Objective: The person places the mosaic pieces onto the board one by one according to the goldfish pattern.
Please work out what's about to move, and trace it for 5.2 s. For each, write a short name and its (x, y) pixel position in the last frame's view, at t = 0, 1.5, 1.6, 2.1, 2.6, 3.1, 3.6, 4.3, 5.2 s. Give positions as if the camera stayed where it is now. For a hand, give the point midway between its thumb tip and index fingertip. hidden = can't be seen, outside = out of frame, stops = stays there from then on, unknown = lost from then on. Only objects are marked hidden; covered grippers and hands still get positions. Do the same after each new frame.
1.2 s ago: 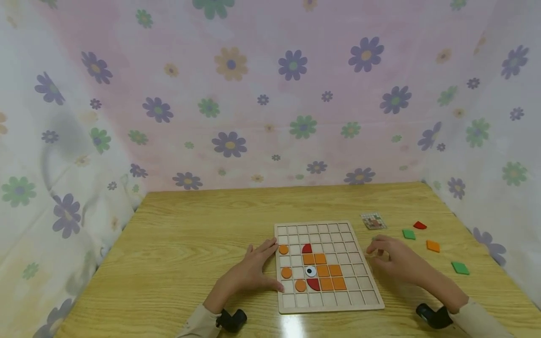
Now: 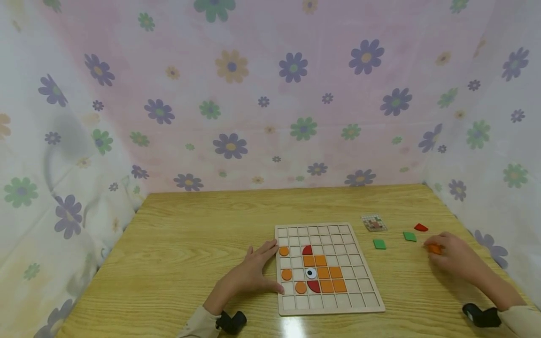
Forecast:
orange square tile: (434, 249) (388, 253) (384, 254) (370, 253) (354, 252) (343, 255) (335, 258) stops
right hand: (432, 254) (392, 255) (388, 256) (374, 255) (358, 254) (347, 257) (339, 260) (337, 263) (334, 264)

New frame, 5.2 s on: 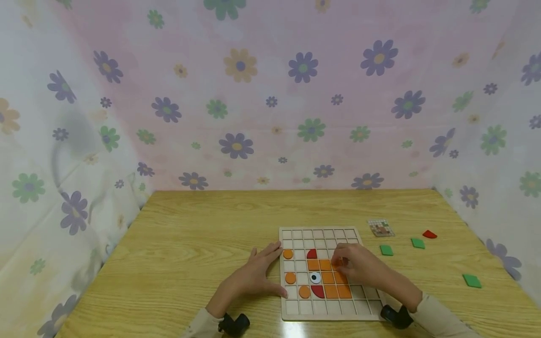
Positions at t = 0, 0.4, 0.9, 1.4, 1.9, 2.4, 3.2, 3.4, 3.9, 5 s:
red quarter-circle tile: (429, 235) (429, 235) (429, 235) (429, 235) (429, 235) (430, 234) (431, 234) (432, 234) (430, 234) (410, 244)
right hand: (339, 270) (343, 269) (362, 263) (381, 257) (402, 250) (429, 237) (431, 239) (432, 237) (431, 241) (412, 249)

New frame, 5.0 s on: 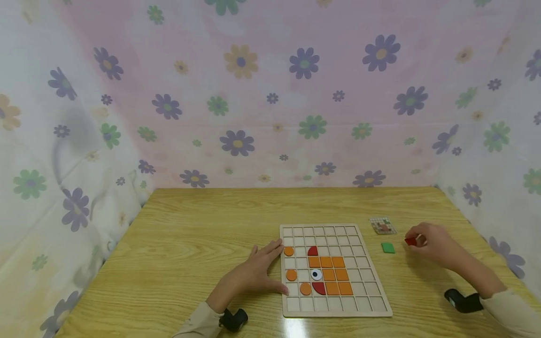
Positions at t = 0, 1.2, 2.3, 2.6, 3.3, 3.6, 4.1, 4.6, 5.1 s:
red quarter-circle tile: (412, 241) (371, 272) (358, 287) stops
right hand: (413, 247) (373, 276) (357, 294) (356, 292) (372, 277) (382, 261) (389, 252) stops

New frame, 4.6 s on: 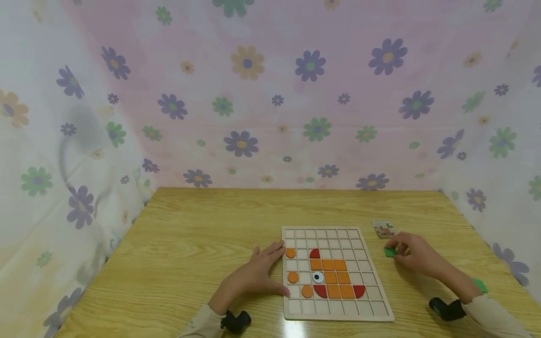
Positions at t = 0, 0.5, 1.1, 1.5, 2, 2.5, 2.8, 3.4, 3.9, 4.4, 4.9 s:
green square tile: (390, 253) (390, 254) (383, 254) (374, 250) (357, 246) (347, 243) stops
right hand: (394, 255) (393, 258) (388, 256) (378, 252) (363, 248) (354, 244) (352, 245) (367, 248) (391, 249) (407, 248) (411, 248)

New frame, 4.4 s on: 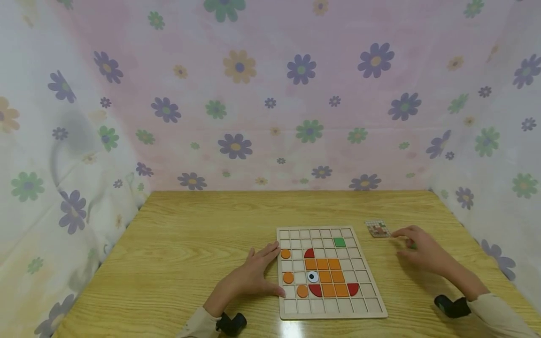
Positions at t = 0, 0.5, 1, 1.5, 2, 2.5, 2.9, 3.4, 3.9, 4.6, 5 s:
green square tile: (413, 243) (413, 243) (416, 244) (402, 248) (383, 250) (365, 250) (354, 252) (343, 253) stops
right hand: (399, 246) (403, 247) (414, 246) (404, 251) (386, 252) (368, 252) (357, 254) (346, 256) (348, 256) (387, 264) (410, 267)

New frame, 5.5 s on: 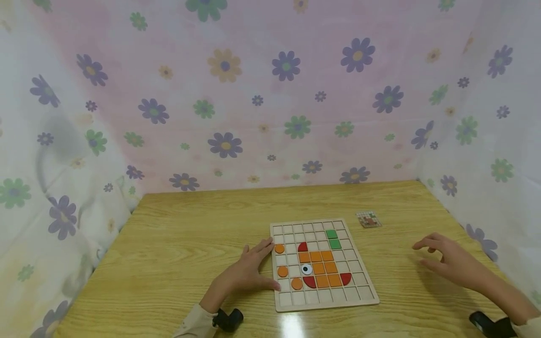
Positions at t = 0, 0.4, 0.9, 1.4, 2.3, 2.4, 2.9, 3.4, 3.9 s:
green square tile: (453, 263) (453, 263) (457, 265) (450, 267) (405, 253) (397, 250) (372, 244) (353, 243) (345, 243)
right hand: (423, 257) (442, 263) (457, 269) (456, 270) (410, 257) (402, 255) (377, 248) (360, 245) (352, 246)

